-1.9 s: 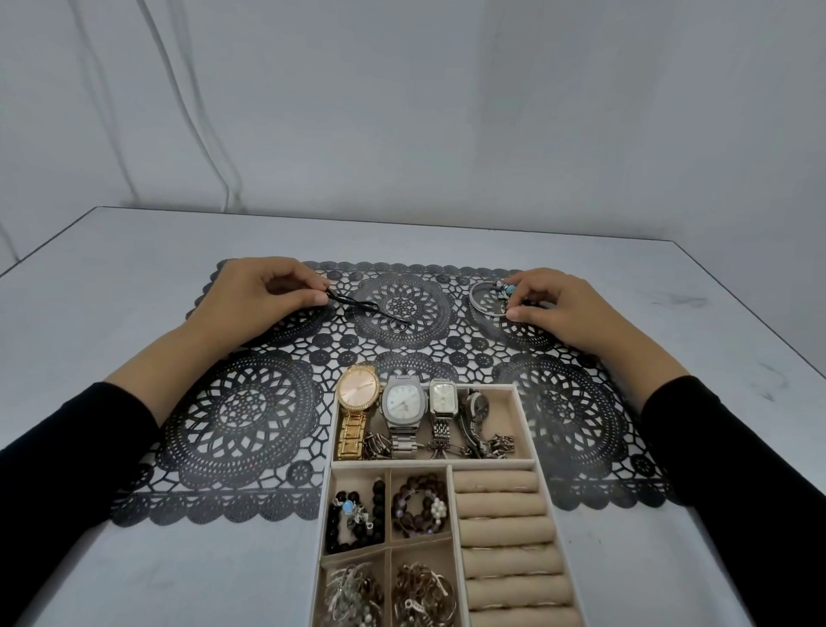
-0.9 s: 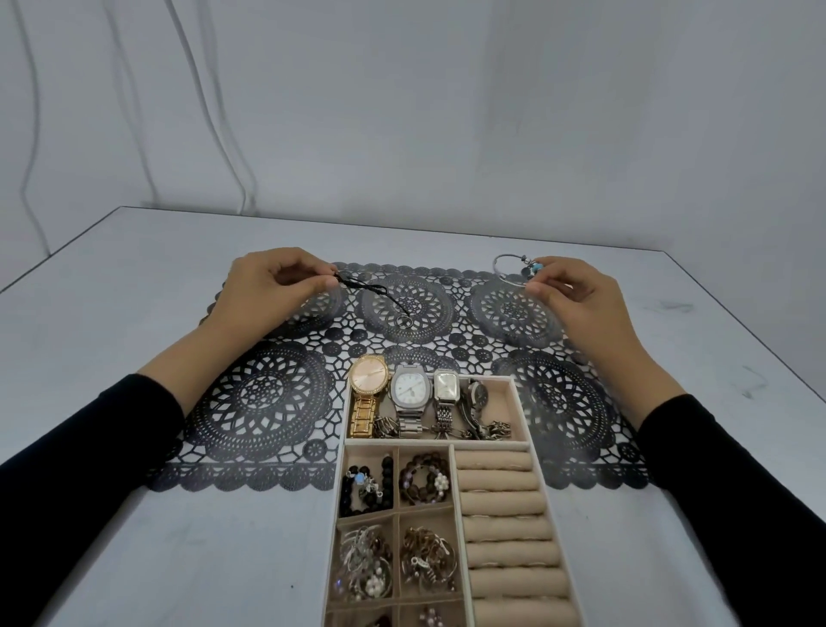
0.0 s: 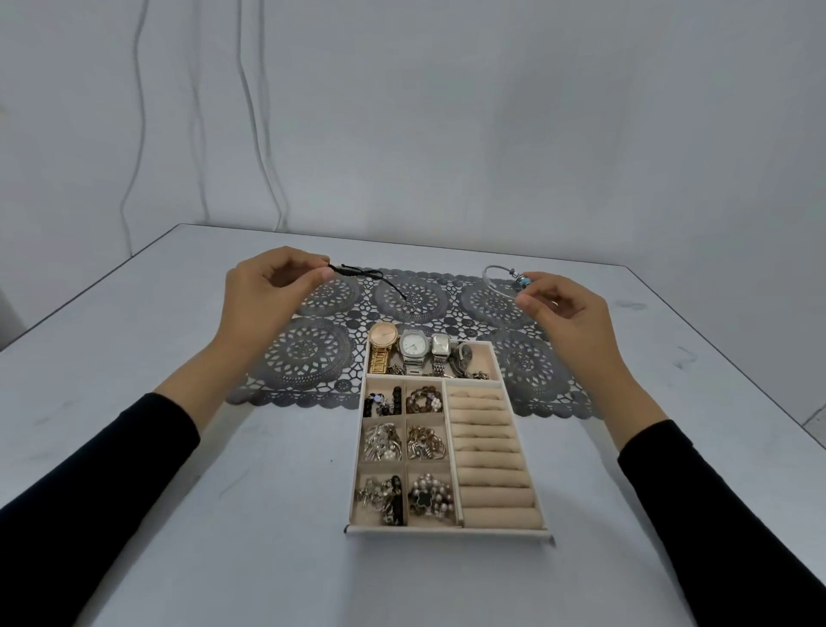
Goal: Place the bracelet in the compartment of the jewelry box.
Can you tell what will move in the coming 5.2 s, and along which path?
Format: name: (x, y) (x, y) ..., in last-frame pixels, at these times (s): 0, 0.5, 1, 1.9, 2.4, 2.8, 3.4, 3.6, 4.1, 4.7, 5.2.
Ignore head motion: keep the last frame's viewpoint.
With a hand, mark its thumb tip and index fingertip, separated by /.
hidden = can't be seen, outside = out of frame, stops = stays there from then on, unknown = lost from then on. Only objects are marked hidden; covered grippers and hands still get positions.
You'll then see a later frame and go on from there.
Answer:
black cord bracelet: (368, 273) (384, 295) (398, 306) (400, 312) (405, 307) (442, 330) (471, 339) (468, 340) (463, 340) (443, 363) (441, 369)
silver bracelet with turquoise bead: (503, 282) (477, 328) (464, 353) (468, 357) stops
left hand: (331, 271)/(326, 266) (343, 295)/(338, 287) (358, 306)/(353, 295) (364, 311)/(360, 300) (366, 307)/(361, 297) (405, 323)/(404, 313) (440, 324)/(438, 316) (438, 330)/(434, 321) (429, 358)/(427, 347) (412, 362)/(420, 350) (408, 369)/(416, 355)
right hand: (521, 301)/(522, 296) (499, 349)/(500, 345) (486, 371)/(484, 368) (484, 371)/(477, 365) (519, 335)/(513, 322) (517, 362)/(527, 327) (519, 371)/(529, 337) stops

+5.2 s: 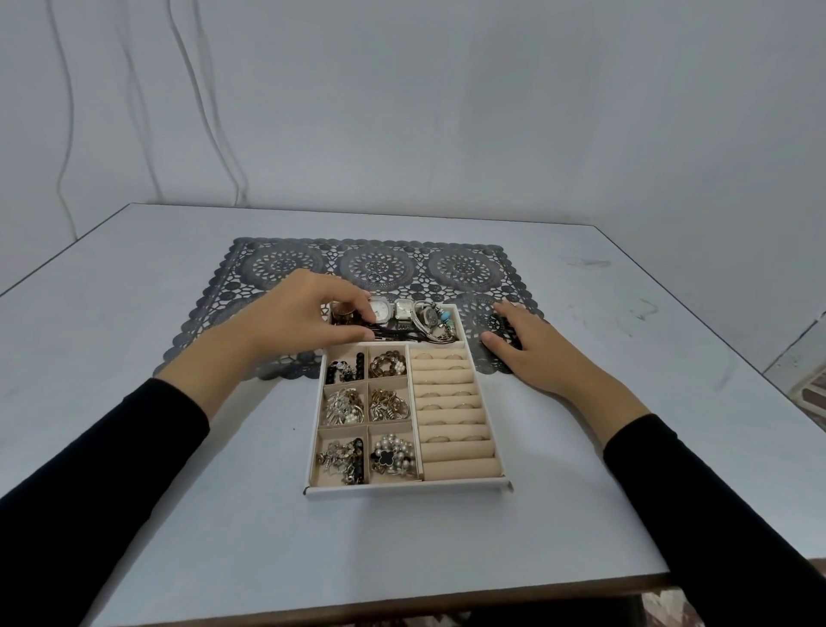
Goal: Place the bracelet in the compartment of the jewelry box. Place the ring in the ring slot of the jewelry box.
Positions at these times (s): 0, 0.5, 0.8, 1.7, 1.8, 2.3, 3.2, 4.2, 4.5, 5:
thin metal ring: hidden hidden hidden hidden hidden hidden hidden (410, 270) (411, 268) (420, 252)
thin metal ring: hidden hidden hidden hidden hidden hidden hidden (381, 285) (381, 282) (368, 269)
left hand: (370, 335)/(376, 321) (353, 287)/(365, 282) (333, 280)/(345, 270) (367, 296)/(371, 260) (365, 292)/(368, 259) (352, 278)/(363, 257) (387, 293)/(402, 270) (383, 289)/(384, 280) (382, 289)/(382, 278) (366, 267)/(358, 266)
right hand: (485, 332)/(493, 302) (487, 316)/(484, 296) (471, 301)/(466, 279) (391, 290)/(375, 265) (385, 289)/(367, 268) (398, 280)/(383, 270) (411, 277)/(398, 265) (413, 273)/(406, 268) (414, 271)/(409, 264) (427, 256)/(422, 247)

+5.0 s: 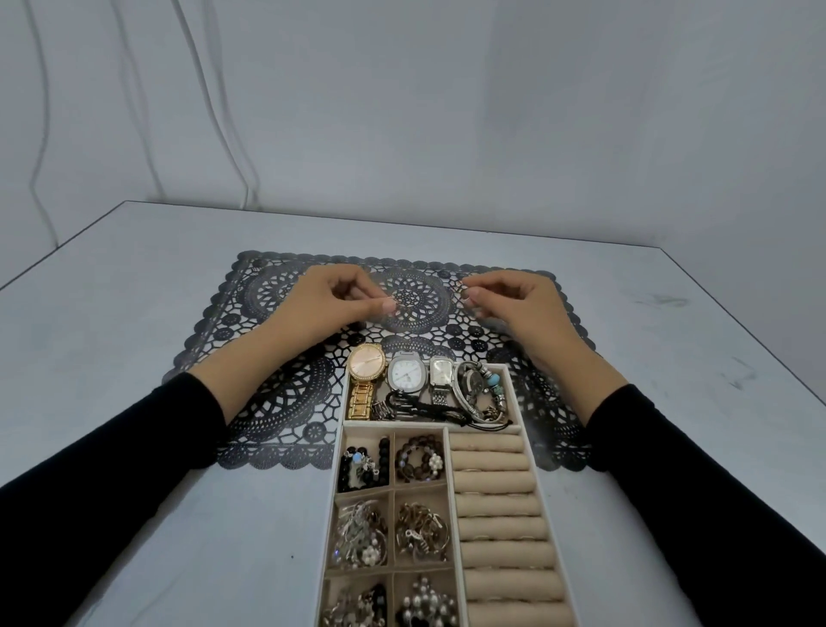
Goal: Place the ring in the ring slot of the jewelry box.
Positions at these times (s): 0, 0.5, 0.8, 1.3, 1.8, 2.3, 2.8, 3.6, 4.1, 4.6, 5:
thin metal ring: (462, 288) (499, 312) (514, 380) (536, 492) (553, 623) outside outside outside stops
thin metal ring: (396, 308) (363, 312) (392, 357) (422, 418) (439, 445) (442, 445) (444, 455) (447, 454) (453, 462) (469, 488) (489, 526)
left hand: (394, 307)/(385, 303) (359, 324)/(347, 317) (386, 384)/(375, 372) (421, 473)/(404, 454) (442, 507)/(425, 483) (447, 507)/(428, 487) (456, 525)/(439, 504) (449, 515)/(436, 500) (461, 523)/(445, 506) (487, 560)/(467, 532) (510, 608)/(498, 571)
right hand: (470, 293)/(465, 283) (509, 321)/(505, 300) (530, 392)/(525, 366) (557, 509)/(546, 478) (573, 623)/(557, 605) outside/(555, 626) outside (565, 626)/(540, 613) (571, 608)/(546, 584) (579, 472)/(575, 425) (573, 483)/(571, 426)

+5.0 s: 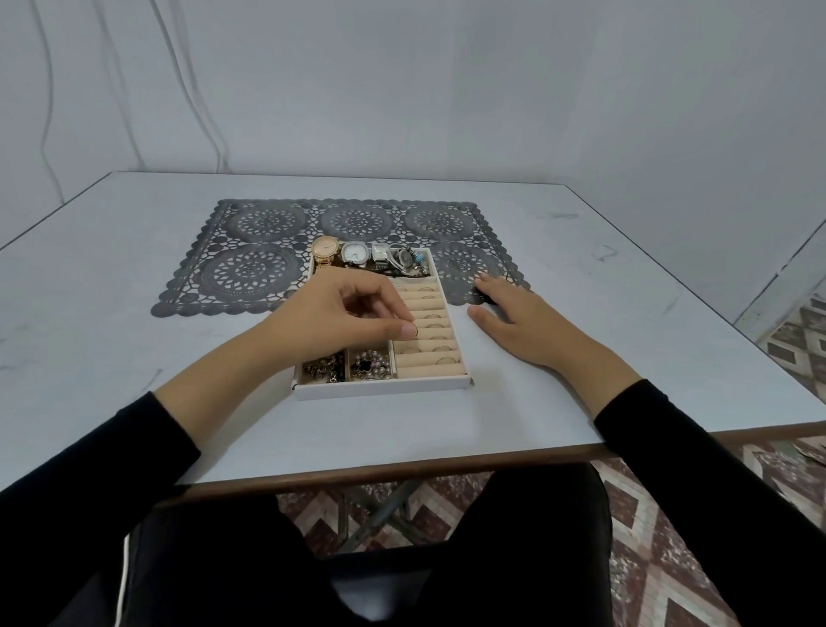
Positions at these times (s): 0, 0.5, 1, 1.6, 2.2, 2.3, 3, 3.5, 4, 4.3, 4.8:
thin metal ring: (414, 332) (421, 358) stops
white jewelry box with beige compartments: (379, 318) (379, 318) (379, 318) (379, 318) (379, 318) (379, 318) (379, 318) (377, 315) (378, 315) (370, 296) (371, 258)
left hand: (412, 331)/(408, 321) (422, 358)/(416, 351) (412, 356)/(424, 347) (413, 356)/(423, 351) (418, 360)/(426, 352) (416, 360)/(425, 354) (330, 270)/(337, 243) (308, 285)/(309, 257) (309, 282)/(311, 253) (302, 268)/(306, 240) (310, 234)/(312, 213)
right hand: (471, 306)/(474, 281) (473, 306)/(474, 287) (473, 306)/(475, 285) (472, 306)/(473, 281) (472, 306)/(473, 283) (472, 306)/(472, 283) (452, 287)/(449, 263) (442, 282)/(416, 275) (440, 282)/(435, 261) (431, 263)/(425, 243) (422, 234)/(420, 219)

